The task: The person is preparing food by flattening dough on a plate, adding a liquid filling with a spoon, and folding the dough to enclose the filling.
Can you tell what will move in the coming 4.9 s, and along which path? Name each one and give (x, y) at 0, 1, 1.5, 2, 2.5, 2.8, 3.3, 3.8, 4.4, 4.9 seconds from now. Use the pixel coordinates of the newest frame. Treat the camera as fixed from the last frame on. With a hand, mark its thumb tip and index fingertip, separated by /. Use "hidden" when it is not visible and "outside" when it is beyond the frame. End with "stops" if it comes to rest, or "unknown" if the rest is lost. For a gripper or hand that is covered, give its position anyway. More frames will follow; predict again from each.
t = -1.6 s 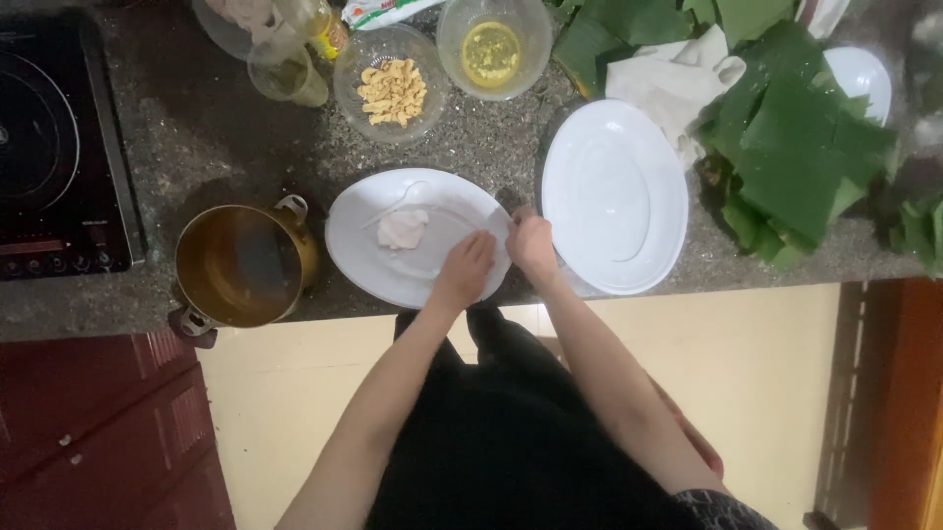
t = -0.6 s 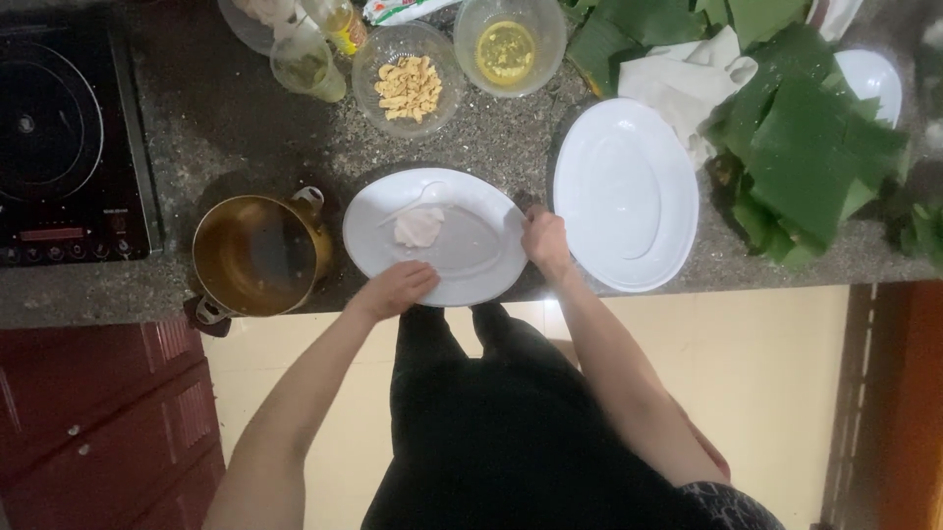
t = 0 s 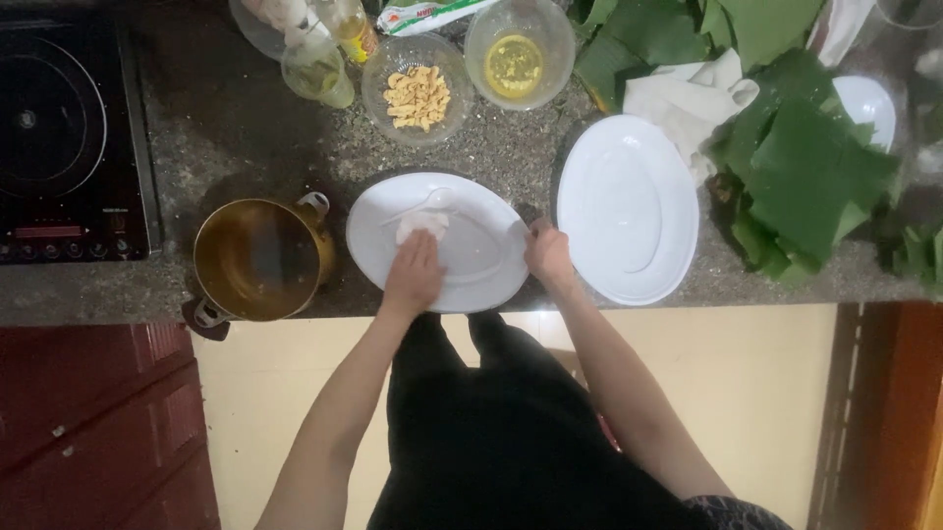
lump of white dough: (423, 227) (427, 227) (429, 221) (428, 224) (441, 228) (446, 230) (460, 253) (486, 248) (485, 253) (494, 267)
left hand: (443, 264)/(434, 240) (426, 234)/(417, 218) (467, 266)/(435, 229) (437, 243)/(404, 222) (450, 239)/(424, 227) (447, 242)/(432, 232) (462, 265)/(448, 263) (491, 268)/(483, 240) (460, 266)/(461, 248) (429, 252)/(417, 234)
right hand: (529, 235)/(532, 232) (532, 243)/(535, 240) (534, 248)/(538, 243) (530, 248)/(532, 243) (532, 250)/(535, 247) (533, 249)/(536, 245) (529, 241)/(534, 236) (502, 211)/(469, 227) (484, 211)/(484, 231) (504, 219)/(491, 255)

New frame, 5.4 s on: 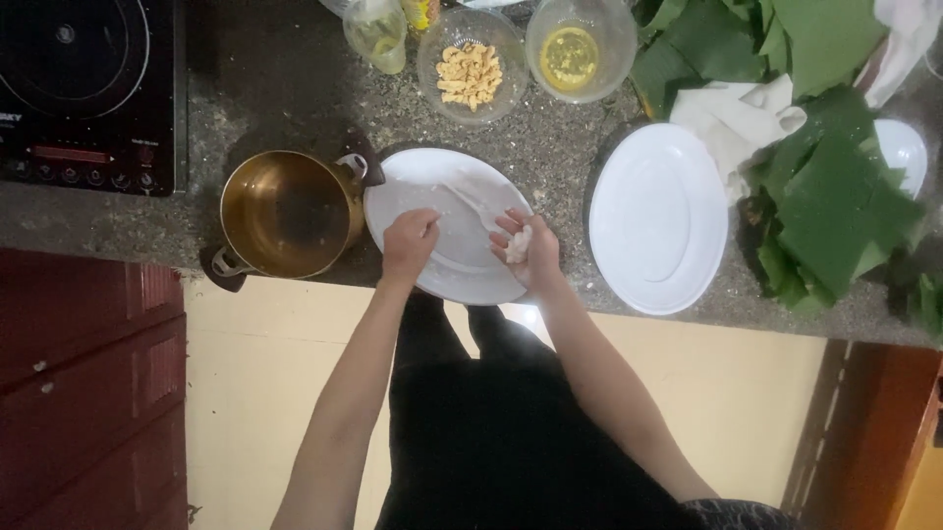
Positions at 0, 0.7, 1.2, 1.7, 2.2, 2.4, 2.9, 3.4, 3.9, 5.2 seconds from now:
lump of white dough: (517, 244) (516, 253) (548, 253) (553, 246) (558, 240) (577, 252) (542, 231) (536, 213) (530, 213) (524, 220)
small white plastic spoon: (471, 202) (471, 202) (477, 214) (437, 202) (458, 183) stops
left hand: (438, 223)/(440, 216) (514, 263)/(529, 239) (475, 211)/(473, 207) (432, 209)/(431, 212) (487, 275)/(491, 240) (510, 238)/(510, 220) (550, 155)/(551, 146) (467, 249)/(469, 246) (443, 253)/(448, 247) (446, 250)/(449, 245)
right hand: (521, 214)/(507, 211) (529, 204)/(515, 228) (568, 207)/(552, 243) (566, 215)/(546, 211) (570, 202)/(561, 224) (586, 205)/(579, 241) (532, 217)/(535, 207) (517, 199)/(529, 191) (525, 174)/(532, 193) (510, 195)/(512, 214)

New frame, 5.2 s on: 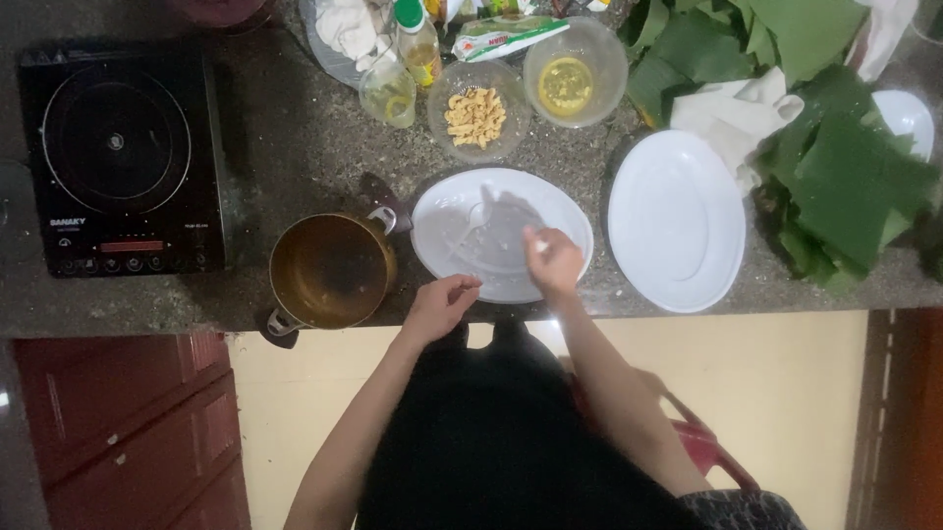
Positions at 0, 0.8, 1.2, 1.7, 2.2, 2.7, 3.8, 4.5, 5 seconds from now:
lump of white dough: (542, 249) (507, 247) (511, 262) (522, 275) (523, 274) (514, 266) (508, 262) (507, 263) (536, 251)
small white plastic spoon: (470, 227) (470, 227) (470, 227) (470, 227) (470, 227) (470, 227) (470, 227) (458, 249) (404, 266)
left hand: (476, 291)/(477, 285) (422, 296)/(426, 289) (443, 285)/(447, 281) (441, 285)/(445, 280) (438, 294)/(443, 289) (493, 308)/(491, 273) (471, 253)/(467, 256) (457, 283)/(451, 280) (414, 300)/(407, 298)
right hand: (526, 228)/(530, 244) (469, 228)/(486, 186) (467, 250)/(489, 207) (486, 246)/(519, 207) (486, 256)/(513, 212) (500, 275)/(531, 247) (497, 275)/(521, 253) (503, 268)/(514, 257) (529, 240)/(532, 229)

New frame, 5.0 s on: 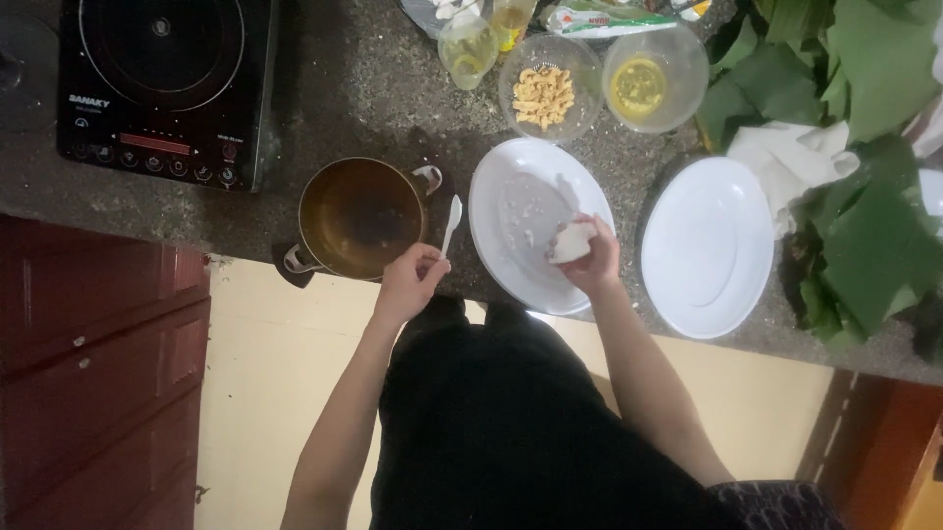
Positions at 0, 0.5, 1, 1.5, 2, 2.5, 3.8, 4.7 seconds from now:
lump of white dough: (572, 241) (565, 258) (562, 262) (550, 266) (546, 265) (572, 242) (584, 250) (562, 254)
small white plastic spoon: (451, 225) (469, 238) (468, 255) (506, 247) (529, 200) (522, 206) stops
left hand: (449, 262)/(439, 258) (459, 278)/(453, 275) (456, 293)/(450, 292) (488, 274)/(479, 275) (524, 264)/(525, 229) (518, 249)/(520, 246) (587, 272)/(593, 243) (541, 234)/(557, 194)
right hand: (568, 229)/(572, 218) (540, 238)/(543, 219) (518, 260)/(534, 212) (510, 265)/(525, 218) (515, 272)/(532, 234) (554, 231)/(556, 228) (618, 216)/(577, 235) (603, 247)/(572, 226)

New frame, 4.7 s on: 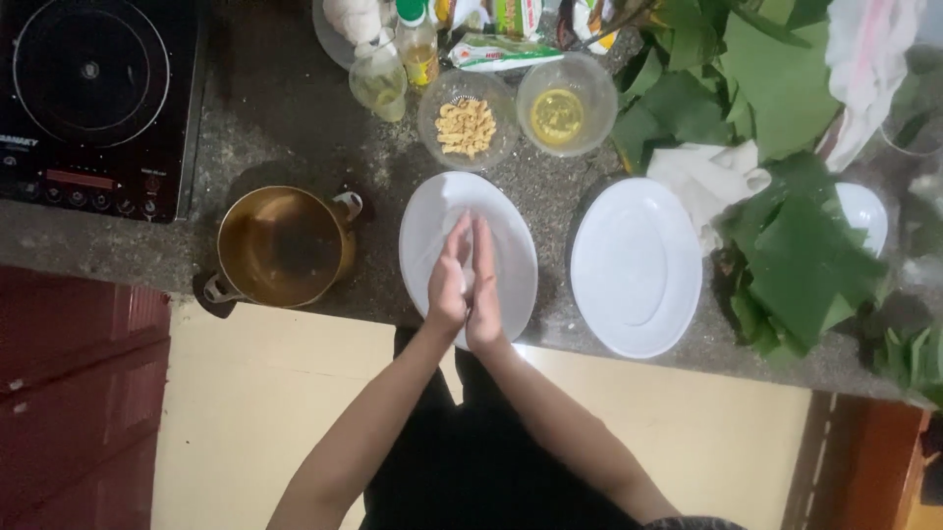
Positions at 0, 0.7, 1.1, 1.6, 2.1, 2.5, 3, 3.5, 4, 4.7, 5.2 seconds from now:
lump of white dough: (467, 277) (472, 282) (482, 251) (514, 237) (521, 253) (513, 260) (512, 254) (518, 239) (507, 241) (470, 241) (448, 303)
left hand: (441, 257)/(462, 219) (460, 315)/(461, 211) (443, 272)/(419, 179) (404, 282)/(415, 223) (392, 283)/(416, 248) (394, 284)/(427, 260) (397, 284)/(432, 264) (391, 285)/(431, 270) (401, 249)/(449, 243) (491, 268)/(483, 225) (487, 303)/(478, 282)
right hand: (503, 268)/(478, 249) (521, 255)/(487, 189) (535, 215)/(489, 223) (575, 200)/(523, 225) (517, 224)/(519, 230) (569, 209)/(527, 251) (533, 217)/(507, 222) (573, 206)/(519, 220) (501, 215)/(511, 201) (503, 231)/(480, 209) (434, 315)/(436, 332)

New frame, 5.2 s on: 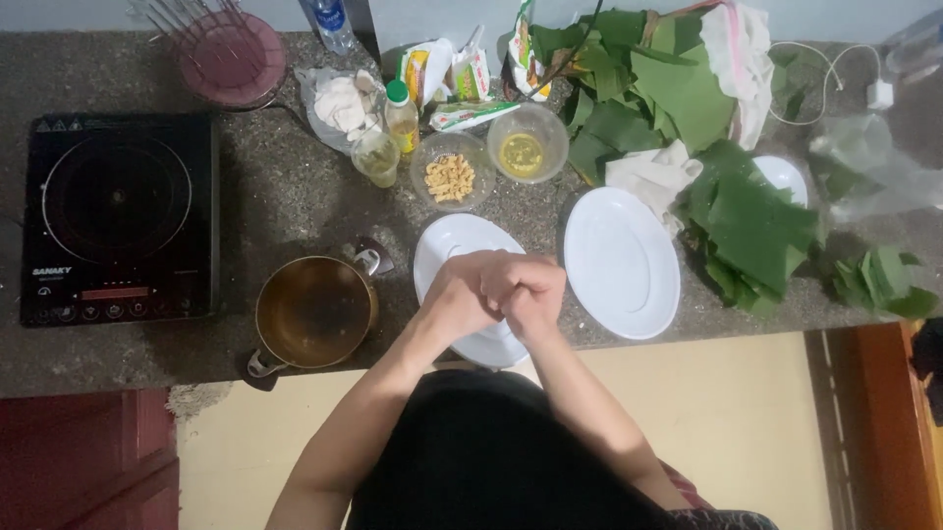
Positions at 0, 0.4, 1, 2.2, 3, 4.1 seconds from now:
lump of white dough: (498, 291) (509, 303) (496, 289) (512, 368) (507, 359) (522, 291)
left hand: (522, 293)/(510, 279) (524, 289)/(508, 288) (519, 292)/(503, 277) (511, 365)/(546, 349) (523, 364)/(539, 341) (522, 292)/(514, 272)
right hand: (505, 280)/(499, 308) (523, 358)/(497, 321) (610, 244)/(557, 295) (715, 237)/(658, 288) (721, 245)/(663, 295) (579, 280)/(527, 226)

